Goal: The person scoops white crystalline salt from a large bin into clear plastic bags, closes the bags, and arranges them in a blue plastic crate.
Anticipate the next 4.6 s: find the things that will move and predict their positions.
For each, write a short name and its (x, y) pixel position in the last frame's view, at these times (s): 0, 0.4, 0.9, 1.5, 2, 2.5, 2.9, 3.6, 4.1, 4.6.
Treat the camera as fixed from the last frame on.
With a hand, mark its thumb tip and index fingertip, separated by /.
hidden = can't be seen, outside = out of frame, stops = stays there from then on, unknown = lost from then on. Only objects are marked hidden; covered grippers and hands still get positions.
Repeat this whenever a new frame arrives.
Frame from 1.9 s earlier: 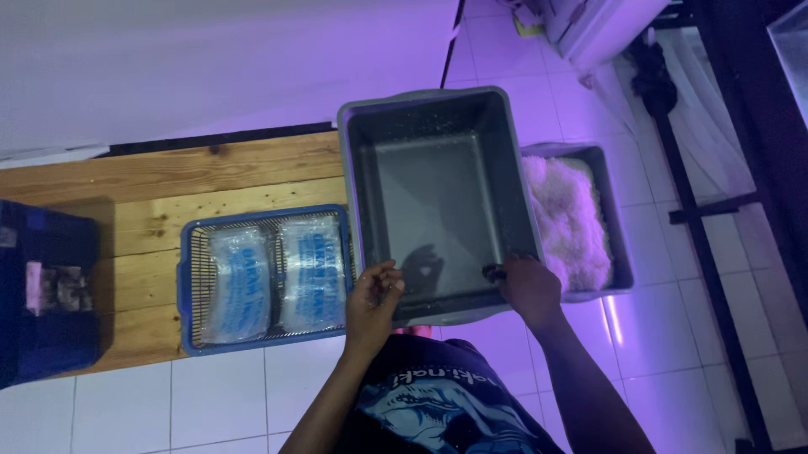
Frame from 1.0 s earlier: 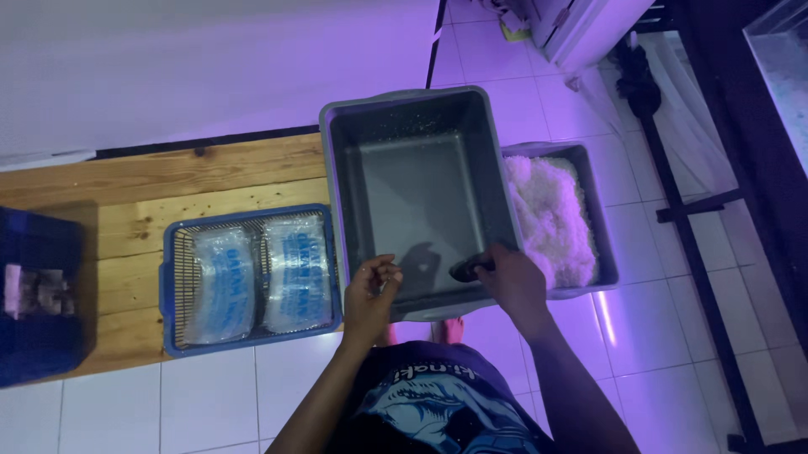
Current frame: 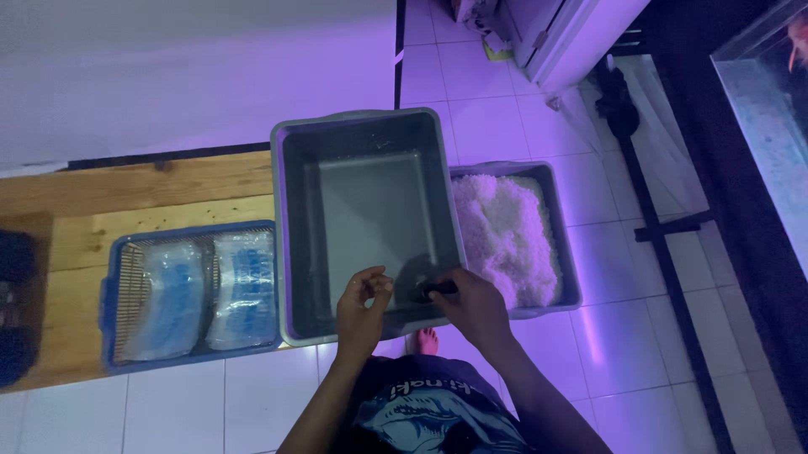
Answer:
black scoop: (436, 290) (467, 289) (571, 266) (636, 252) (602, 245) (564, 240) (552, 242) (598, 292) stops
grey bin of white salt: (509, 240) (509, 240) (509, 240) (509, 240) (509, 240) (509, 240) (509, 240) (506, 245) (516, 249) (564, 261)
left hand: (388, 287)/(383, 272) (418, 294)/(412, 281) (480, 275)/(475, 261) (535, 263)/(526, 256) (510, 267)/(501, 261) (490, 255)/(482, 246) (476, 253)/(462, 242) (448, 237)/(445, 256) (456, 245)/(452, 264) (493, 256)/(486, 278)
right hand: (434, 298)/(440, 282) (466, 293)/(474, 275) (569, 274)/(584, 263) (599, 259)/(604, 250) (568, 261)/(570, 252) (547, 257)/(551, 250) (531, 265)/(538, 252) (554, 233)/(561, 244) (568, 245)/(577, 250) (633, 261)/(639, 265)

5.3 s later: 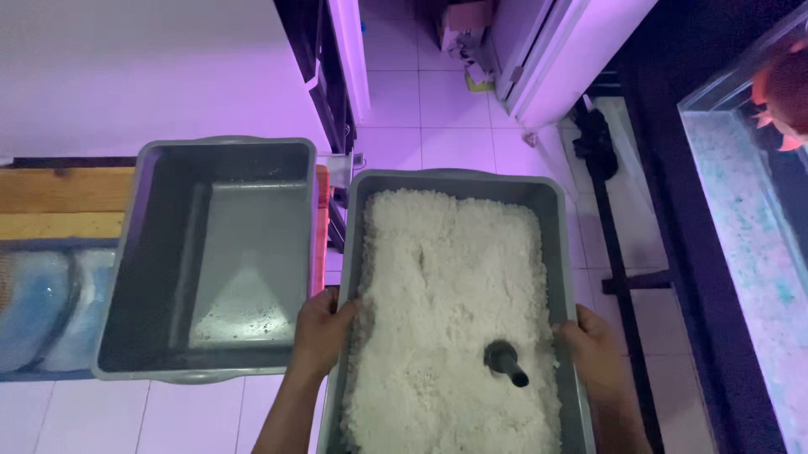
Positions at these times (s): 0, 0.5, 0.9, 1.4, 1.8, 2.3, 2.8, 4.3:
grey bin of white salt: (454, 325) (294, 326) (175, 308) (163, 274) (194, 257) (211, 258) (219, 263) (201, 256)
left hand: (357, 304)/(360, 304) (183, 292)/(143, 312) (45, 282)/(27, 291) (73, 262)/(58, 271) (104, 249)/(97, 256) (126, 253)/(124, 260) (136, 252)/(130, 262) (58, 295)/(59, 277)
right hand: (558, 330)/(547, 319) (433, 332)/(425, 323) (314, 304)/(326, 290) (268, 267)/(274, 258) (285, 251)/(290, 245) (297, 258)/(302, 260) (305, 260)/(323, 270) (20, 336)/(33, 329)

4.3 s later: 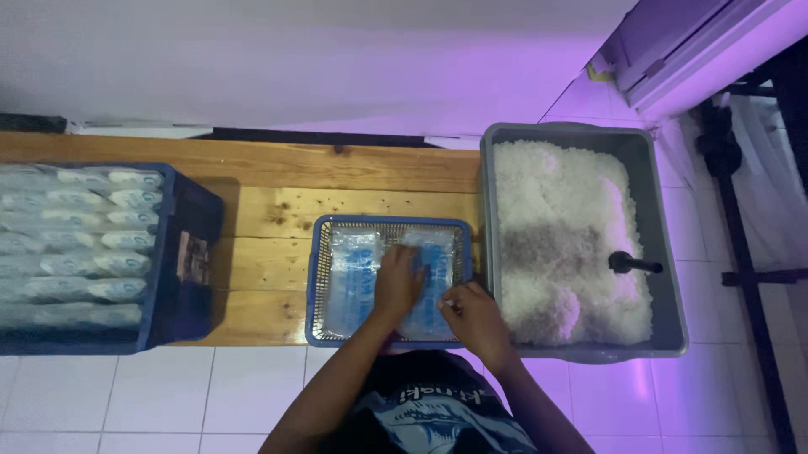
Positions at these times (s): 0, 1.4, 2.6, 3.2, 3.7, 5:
clear plastic bag: (427, 282) (432, 283) (638, 317) (658, 308) (638, 299) (608, 296)
left hand: (421, 269)/(416, 251) (426, 262)/(427, 260) (627, 338)/(635, 281) (634, 326)/(628, 274) (658, 319)/(611, 245) (633, 314)/(585, 252)
right hand: (442, 306)/(445, 300) (452, 268)/(453, 247) (629, 323)/(641, 323) (672, 318)/(673, 289) (652, 271)/(649, 268) (665, 283)/(665, 277)

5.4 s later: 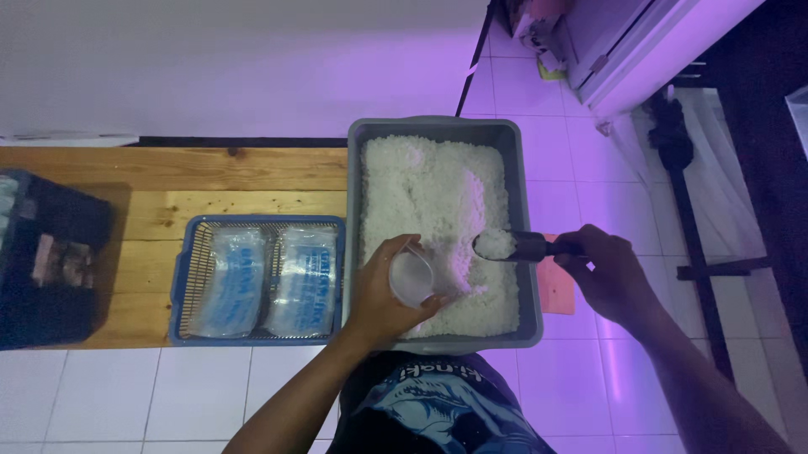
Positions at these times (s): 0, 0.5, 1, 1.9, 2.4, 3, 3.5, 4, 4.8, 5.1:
black scoop: (520, 246) (472, 257) (466, 260) (497, 260) (522, 238) (446, 267) (501, 225) (488, 239) (476, 239) (464, 250)
clear plastic bag: (412, 276) (432, 276) (413, 274) (375, 286) (416, 275) (417, 279) (404, 279) (419, 274) (434, 262) (427, 265)
left hand: (445, 297)/(415, 237) (467, 293)/(433, 234) (442, 290)/(409, 232) (416, 303)/(376, 244) (450, 298)/(422, 234) (449, 292)/(417, 230) (434, 285)/(389, 241) (453, 301)/(407, 226) (453, 286)/(420, 229) (451, 281)/(418, 226)
right hand: (557, 258)/(558, 248) (514, 262)/(513, 247) (520, 259)/(511, 250) (517, 266)/(518, 255) (568, 245)/(558, 234) (527, 270)/(483, 256) (545, 222)/(544, 209) (519, 264)/(512, 237) (516, 236)/(520, 221) (517, 251)/(494, 248)

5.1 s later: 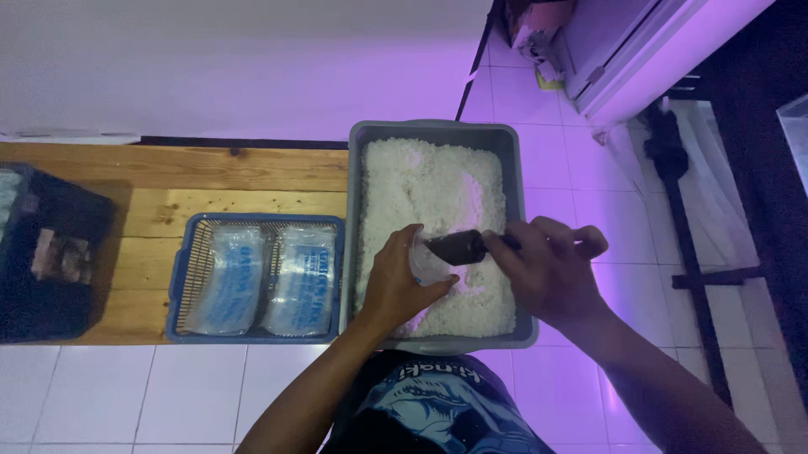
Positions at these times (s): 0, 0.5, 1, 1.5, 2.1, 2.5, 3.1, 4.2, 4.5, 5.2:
black scoop: (463, 247) (497, 217) (501, 230) (453, 252) (505, 225) (499, 237) (450, 251) (501, 249) (491, 238) (502, 218)
right hand: (515, 248)/(493, 244) (526, 220)/(519, 210) (531, 236)/(528, 221) (495, 252)/(479, 247) (536, 237)/(531, 220) (521, 240)/(523, 230) (492, 254)/(477, 246) (524, 255)/(525, 245) (523, 239)/(522, 223) (534, 225)/(533, 213)

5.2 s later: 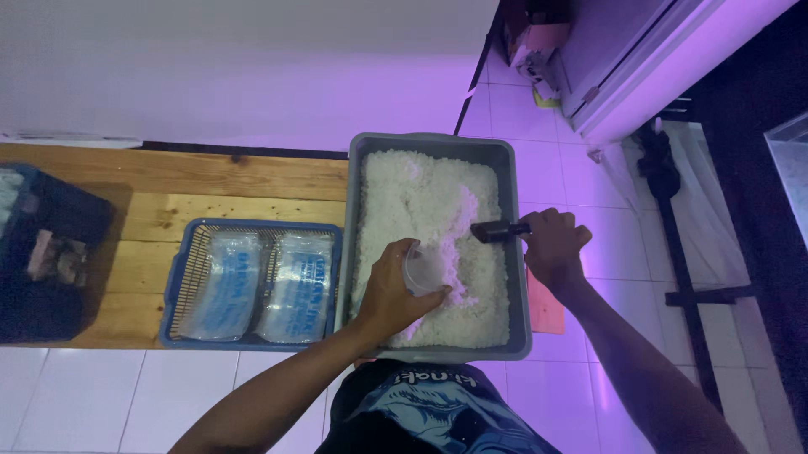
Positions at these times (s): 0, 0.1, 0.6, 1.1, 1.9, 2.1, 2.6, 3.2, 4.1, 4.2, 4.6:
black scoop: (496, 231) (486, 243) (484, 249) (451, 260) (479, 264) (483, 259) (451, 261) (487, 236) (455, 262) (443, 269) (503, 259)
right hand: (527, 238)/(527, 227) (511, 257)/(512, 239) (507, 252)/(508, 241) (496, 267)/(480, 254) (499, 271)/(499, 258) (506, 265)/(506, 256) (490, 260)/(481, 253) (510, 241)/(507, 231) (491, 260)/(484, 250) (489, 275)/(470, 265) (530, 263)/(535, 251)

